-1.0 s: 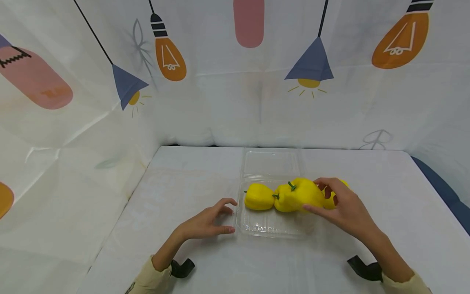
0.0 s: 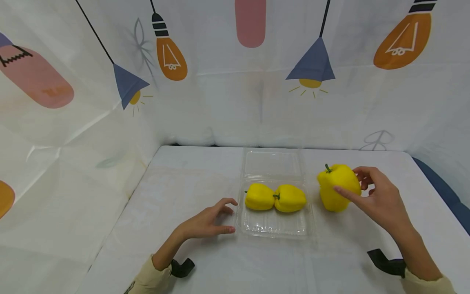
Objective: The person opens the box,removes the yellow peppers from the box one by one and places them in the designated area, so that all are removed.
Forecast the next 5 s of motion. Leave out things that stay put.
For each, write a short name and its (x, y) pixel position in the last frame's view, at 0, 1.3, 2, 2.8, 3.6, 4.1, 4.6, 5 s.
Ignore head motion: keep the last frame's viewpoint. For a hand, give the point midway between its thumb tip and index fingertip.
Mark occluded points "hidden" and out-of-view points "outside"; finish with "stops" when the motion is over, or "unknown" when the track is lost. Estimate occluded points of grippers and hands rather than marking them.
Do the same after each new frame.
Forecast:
yellow bell pepper: (340, 181) (367, 181) (367, 187) (364, 193) stops
right hand: (350, 184) (382, 180) (383, 187) (379, 195) (380, 195) (374, 190) (361, 190) (349, 190)

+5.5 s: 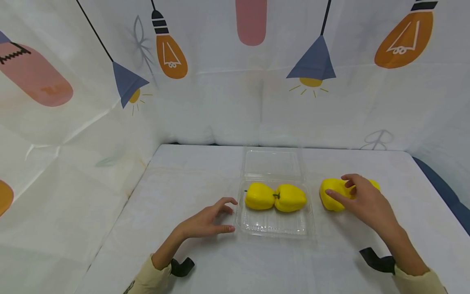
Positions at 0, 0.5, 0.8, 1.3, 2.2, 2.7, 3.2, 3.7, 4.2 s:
right hand: (339, 188) (326, 189) (320, 189) (309, 194) (296, 199) (292, 200) (291, 201) stops

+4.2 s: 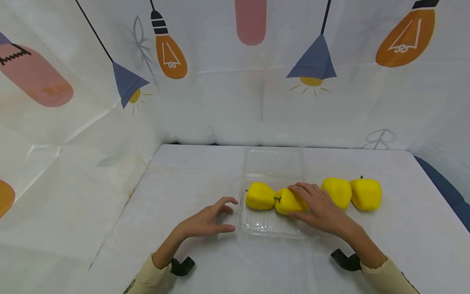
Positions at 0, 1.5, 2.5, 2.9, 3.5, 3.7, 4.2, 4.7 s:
yellow bell pepper: (291, 201) (298, 197) (313, 196) (319, 197) (328, 201) (330, 203) (335, 208) (340, 213)
right hand: (291, 204) (299, 199) (315, 198) (322, 198) (331, 200) (334, 202) (340, 206) (345, 209)

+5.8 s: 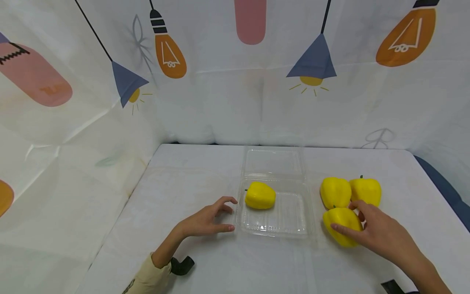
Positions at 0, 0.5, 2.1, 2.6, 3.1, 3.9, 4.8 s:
right hand: (347, 222) (346, 223) (349, 218) (342, 211) (321, 205) (293, 200) (275, 197)

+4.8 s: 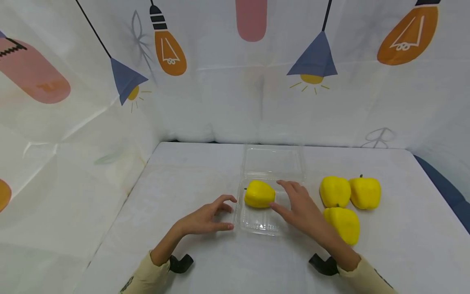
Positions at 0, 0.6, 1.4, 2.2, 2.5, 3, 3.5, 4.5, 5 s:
yellow bell pepper: (259, 194) (259, 194) (260, 194) (259, 195) (260, 197) (261, 198) (266, 198) (287, 197) (301, 195)
right hand: (275, 195) (266, 196) (258, 195) (258, 197) (259, 198) (261, 199) (266, 199) (286, 198) (302, 195)

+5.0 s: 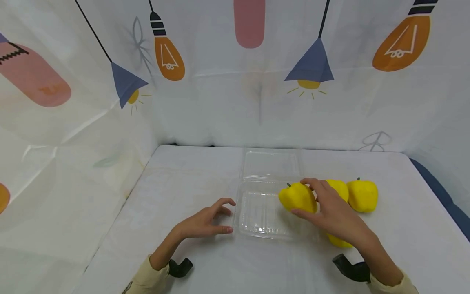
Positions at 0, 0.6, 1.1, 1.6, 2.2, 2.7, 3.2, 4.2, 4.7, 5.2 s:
yellow bell pepper: (297, 199) (312, 200) (327, 199) (345, 202) (364, 209) (374, 210) (376, 216) (375, 224) stops
right hand: (299, 199) (315, 200) (331, 198) (348, 199) (370, 206) (382, 206) (385, 213) (381, 220) stops

